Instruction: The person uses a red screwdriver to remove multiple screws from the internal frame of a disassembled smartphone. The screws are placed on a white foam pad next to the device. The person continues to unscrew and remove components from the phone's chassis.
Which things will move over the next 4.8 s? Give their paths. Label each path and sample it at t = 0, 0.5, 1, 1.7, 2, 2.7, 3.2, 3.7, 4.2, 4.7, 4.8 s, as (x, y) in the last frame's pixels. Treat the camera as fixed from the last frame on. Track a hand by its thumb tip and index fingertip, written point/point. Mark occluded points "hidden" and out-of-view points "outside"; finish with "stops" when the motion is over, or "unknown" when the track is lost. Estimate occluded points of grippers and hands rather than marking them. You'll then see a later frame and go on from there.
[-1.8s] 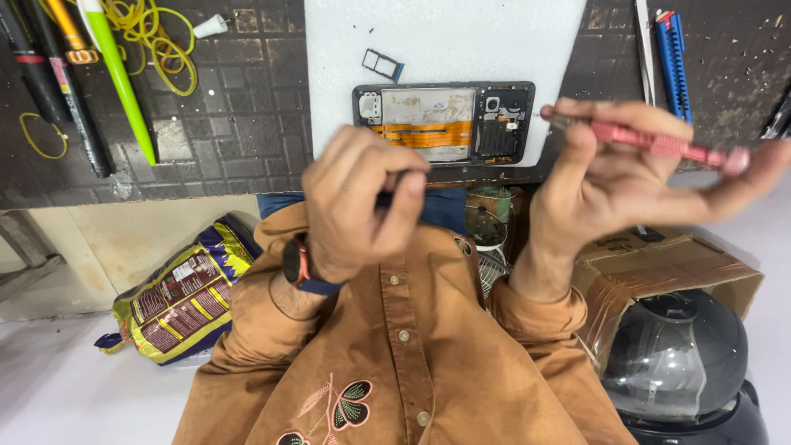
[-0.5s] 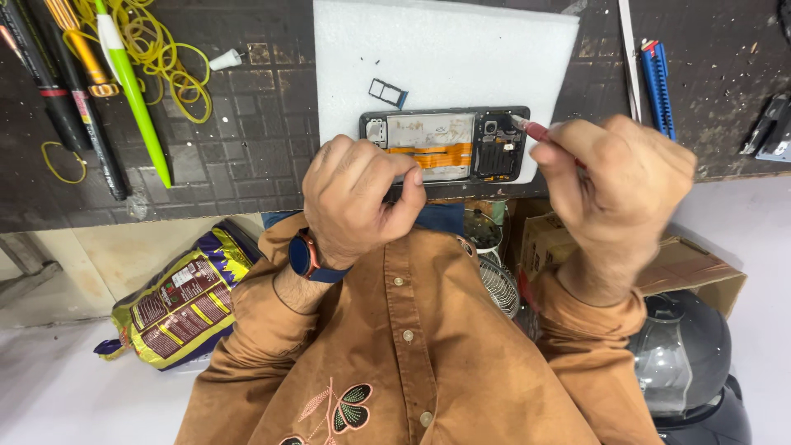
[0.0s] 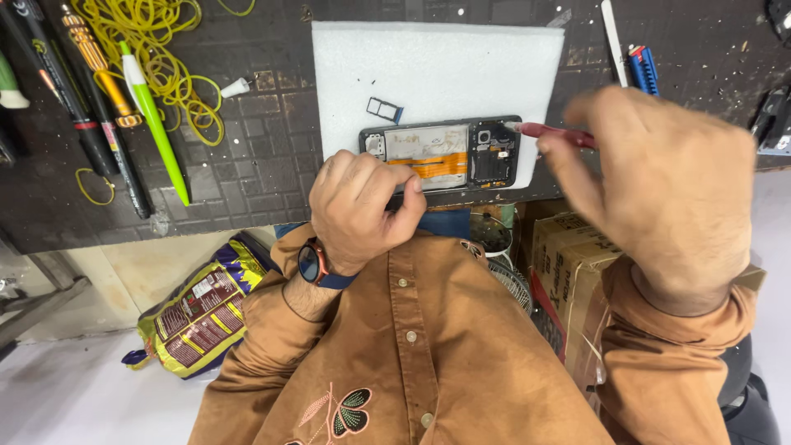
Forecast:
red precision screwdriver: (566, 136) (563, 132) (564, 133) (568, 133) (570, 128) (550, 130) (546, 118) (439, 127) (517, 135) (593, 153) (596, 150)
right hand: (545, 143)/(607, 126) (547, 139)/(600, 115) (552, 147)/(608, 145) (547, 138)/(602, 134) (551, 133)/(601, 118) (537, 140)/(585, 131) (501, 97)/(583, 83) (422, 126)/(464, 138) (492, 127)/(560, 132) (568, 140)/(646, 144) (570, 140)/(645, 143)

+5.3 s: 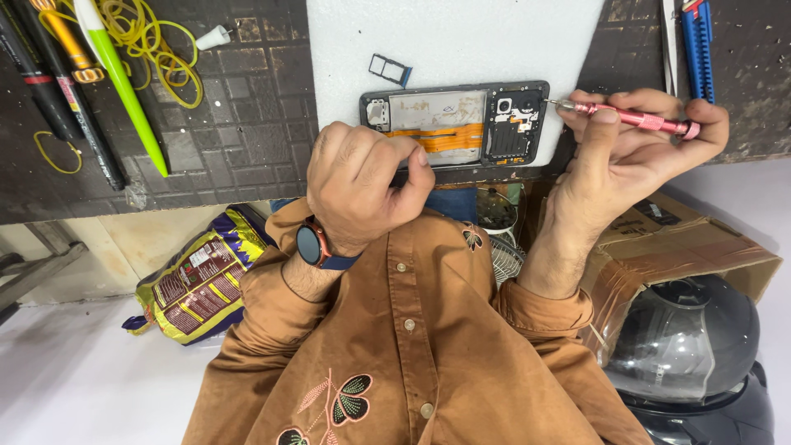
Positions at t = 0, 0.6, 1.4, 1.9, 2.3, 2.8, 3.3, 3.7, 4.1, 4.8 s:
red precision screwdriver: (628, 116) (629, 119) (620, 147) (576, 116) (618, 119) (622, 116) (626, 97) (620, 107) (614, 105) (607, 93)
right hand: (602, 102)/(684, 107) (603, 101)/(684, 110) (591, 119)/(666, 152) (581, 109)/(595, 113) (607, 139)/(656, 122) (618, 123)/(668, 99) (623, 110)/(674, 87) (612, 123)/(668, 114) (609, 115)/(658, 116) (569, 87)/(621, 49)

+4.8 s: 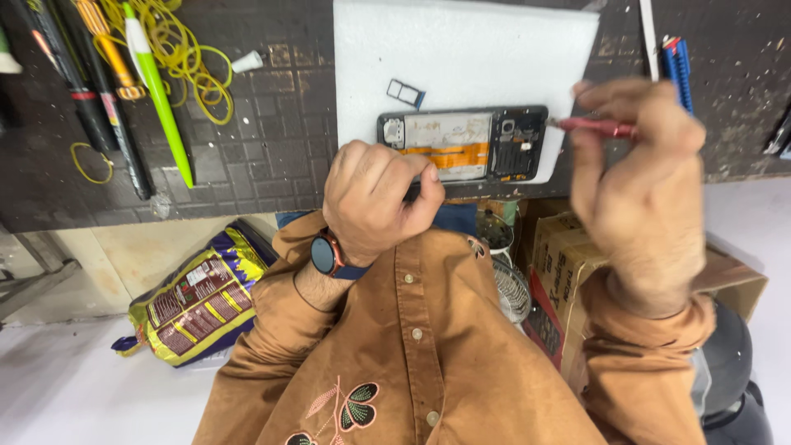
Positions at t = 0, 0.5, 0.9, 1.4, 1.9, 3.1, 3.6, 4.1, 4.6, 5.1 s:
red precision screwdriver: (598, 126) (671, 154) (673, 157) (669, 153) (751, 188) (623, 137) (615, 139) (587, 164) (561, 148) (581, 151)
right hand: (564, 120)/(610, 91) (612, 124)/(775, 166) (636, 132)/(765, 188) (633, 132)/(768, 181) (727, 188)/outside (567, 125)/(719, 141) (561, 132)/(715, 150) (540, 145)/(657, 184) (545, 149)/(577, 147) (567, 164)/(614, 153)

